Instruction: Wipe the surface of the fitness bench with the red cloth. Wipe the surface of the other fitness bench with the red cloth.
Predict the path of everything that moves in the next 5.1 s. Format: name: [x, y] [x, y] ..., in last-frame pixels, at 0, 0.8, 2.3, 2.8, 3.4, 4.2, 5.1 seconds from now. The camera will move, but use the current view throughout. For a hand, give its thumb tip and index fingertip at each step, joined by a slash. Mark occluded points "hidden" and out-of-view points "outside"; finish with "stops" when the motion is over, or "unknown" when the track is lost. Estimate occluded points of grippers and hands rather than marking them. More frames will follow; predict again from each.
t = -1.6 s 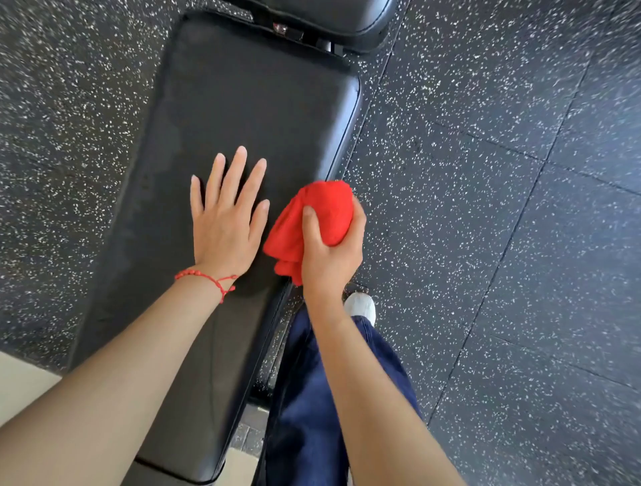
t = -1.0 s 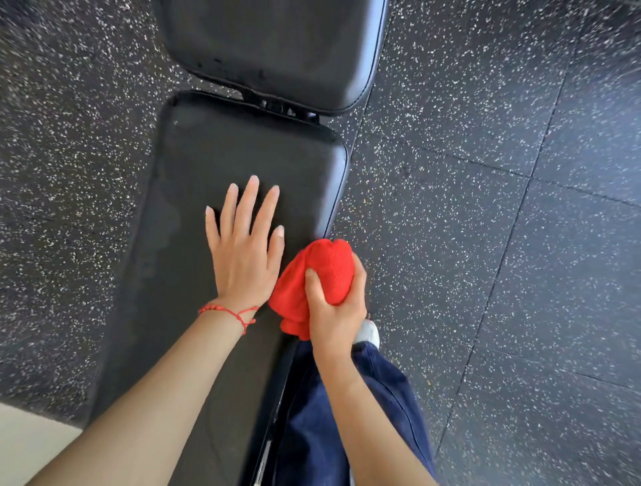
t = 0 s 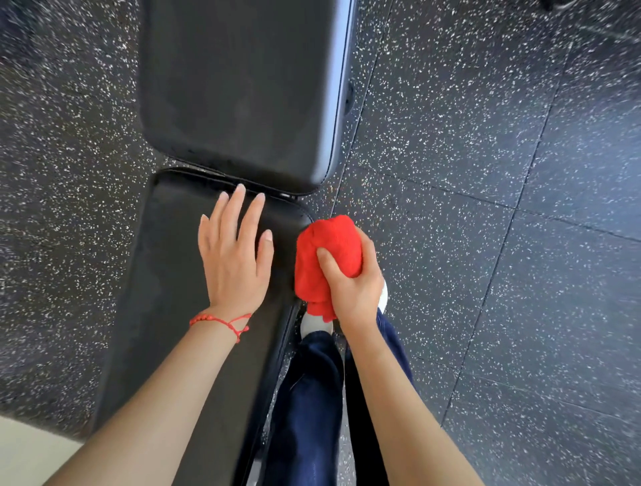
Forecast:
red cloth: [327, 261] [352, 59] [385, 30] [569, 84] outside hidden hidden
left hand: [266, 229]/[260, 197] [287, 113]/[280, 60] [284, 5]/outside [479, 52]/[459, 18] outside unknown
right hand: [320, 248]/[345, 224] [346, 32]/[387, 8] [373, 19]/outside [557, 66]/[615, 27] outside unknown

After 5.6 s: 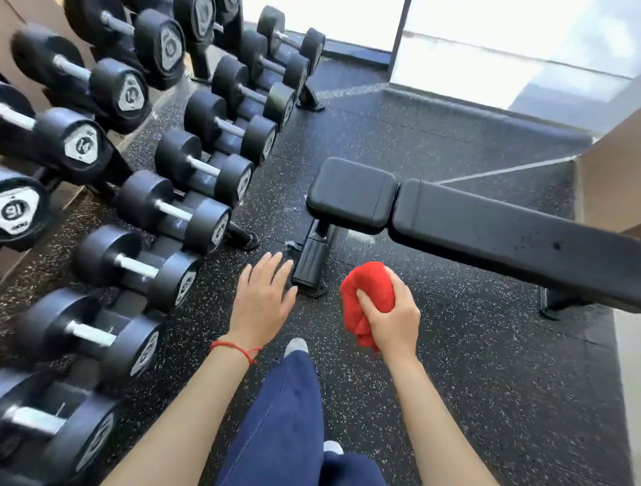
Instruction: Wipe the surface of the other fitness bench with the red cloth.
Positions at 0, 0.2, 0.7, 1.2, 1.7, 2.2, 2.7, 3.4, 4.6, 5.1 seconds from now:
red cloth: [367, 299] [362, 248] [365, 189] [366, 173] [338, 183] [330, 187] [342, 174] [364, 173] [379, 189] [386, 210]
left hand: [290, 289]/[285, 266] [293, 240]/[290, 221] [310, 174]/[305, 167] [320, 170]/[315, 163] [312, 187]/[310, 180] [312, 188]/[314, 182] [316, 185]/[319, 178] [330, 189]/[334, 179] [349, 198]/[350, 185] [365, 199]/[363, 189]
right hand: [358, 291]/[381, 265] [354, 240]/[377, 220] [359, 183]/[377, 169] [360, 170]/[373, 158] [335, 182]/[348, 173] [326, 185]/[340, 179] [338, 172]/[351, 168] [359, 169]/[374, 165] [375, 187]/[387, 181] [383, 208]/[395, 201]

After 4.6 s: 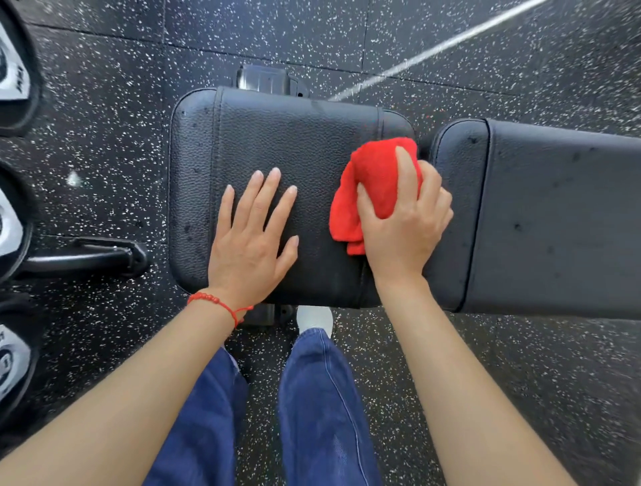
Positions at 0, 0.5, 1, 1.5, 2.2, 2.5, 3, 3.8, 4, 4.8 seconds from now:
red cloth: [375, 186] [408, 282] [457, 240] [473, 152] [503, 257] [528, 169] [547, 273] [581, 192] [582, 271] [633, 265]
left hand: [291, 231]/[287, 184] [340, 247]/[328, 201] [380, 254]/[376, 211] [380, 254]/[376, 213] [455, 255]/[445, 214] [457, 252]/[444, 213] [507, 240]/[490, 198] [510, 230]/[500, 189] [531, 230]/[522, 187] [565, 226]/[553, 186]
right hand: [362, 184]/[396, 155] [397, 277]/[429, 241] [449, 231]/[489, 215] [463, 152]/[505, 117] [498, 248]/[531, 231] [524, 166]/[560, 136] [541, 268]/[572, 246] [580, 186]/[612, 169] [572, 262]/[612, 248] [627, 257]/outside

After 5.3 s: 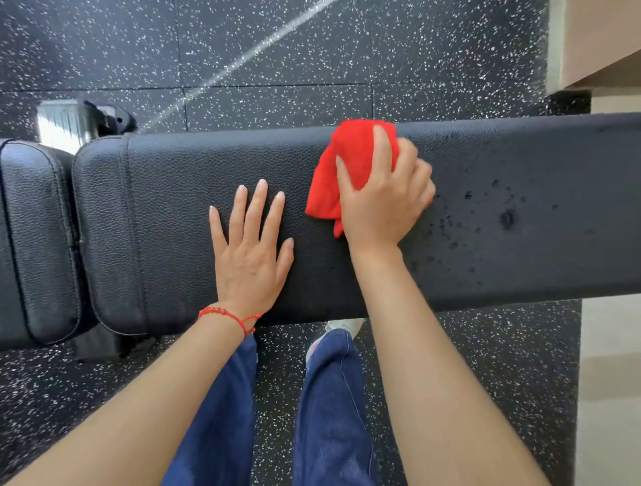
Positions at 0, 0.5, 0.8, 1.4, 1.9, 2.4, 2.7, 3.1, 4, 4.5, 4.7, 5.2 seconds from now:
red cloth: [351, 165] [394, 263] [398, 230] [443, 258] [479, 164] [517, 262] [525, 217] [543, 170] [596, 136] [612, 269] [621, 250] outside
left hand: [286, 236]/[275, 193] [324, 233]/[303, 193] [347, 234]/[328, 194] [359, 238]/[341, 195] [405, 243]/[393, 200] [448, 227]/[427, 187] [483, 213]/[464, 173] [477, 213]/[461, 174] [528, 225]/[512, 185] [532, 230]/[529, 184] [576, 218]/[589, 168] [609, 194]/[589, 156]
right hand: [343, 156]/[379, 138] [386, 256]/[416, 233] [390, 220]/[420, 201] [435, 250]/[470, 229] [474, 155]/[506, 132] [504, 255]/[538, 231] [517, 207]/[546, 186] [540, 164]/[568, 139] [593, 127]/[623, 102] [602, 261]/[638, 245] [612, 238]/outside outside

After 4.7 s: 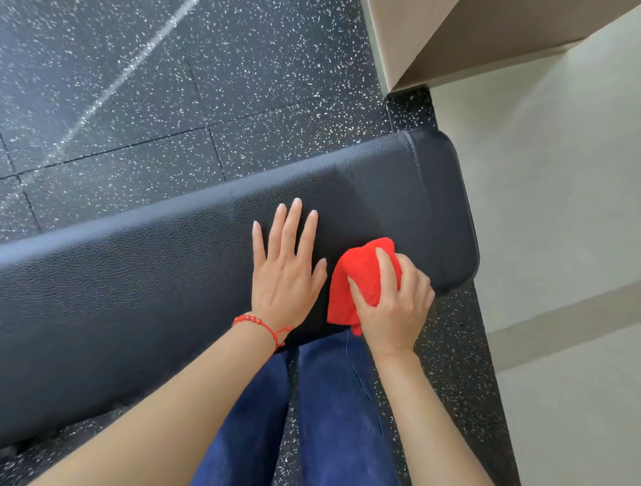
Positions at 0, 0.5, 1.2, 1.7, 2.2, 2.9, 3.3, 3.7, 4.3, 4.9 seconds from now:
red cloth: [363, 280] [391, 200] [427, 204] [463, 167] [477, 247] [473, 230] [453, 306] [379, 330] [381, 318] [369, 323]
left hand: [315, 259]/[307, 213] [331, 233]/[316, 197] [396, 227]/[391, 194] [410, 227]/[394, 192] [416, 229]/[403, 193] [420, 232]/[404, 193] [415, 238]/[408, 197] [369, 288]/[367, 246] [338, 295]/[346, 253] [281, 322]/[288, 279]
right hand: [354, 269]/[381, 249] [385, 196]/[410, 175] [418, 204]/[443, 180] [466, 151]/[485, 126] [477, 232]/[485, 216] [475, 217]/[481, 205] [462, 293]/[480, 289] [387, 317]/[412, 319] [392, 313]/[408, 317] [380, 319]/[396, 321]

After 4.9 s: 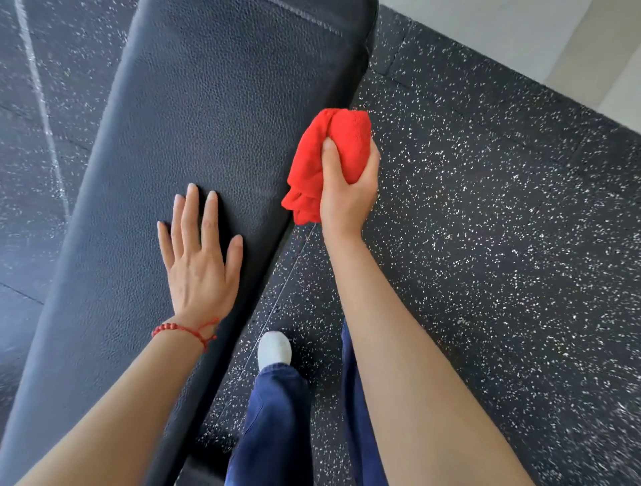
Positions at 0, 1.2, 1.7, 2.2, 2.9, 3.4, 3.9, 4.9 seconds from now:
red cloth: [327, 161] [266, 293] [246, 337] [218, 396] [208, 427] [201, 432] outside outside
left hand: [237, 233]/[209, 194] [194, 334]/[184, 288] [165, 393]/[158, 350] [162, 408]/[147, 365] [150, 453]/[134, 415] outside/[97, 474] outside outside
right hand: [326, 143]/[354, 134] [263, 282]/[287, 270] [241, 324]/[268, 309] [213, 388]/[242, 368] [202, 422]/[226, 401] [195, 429]/[217, 413] outside/[188, 475] outside

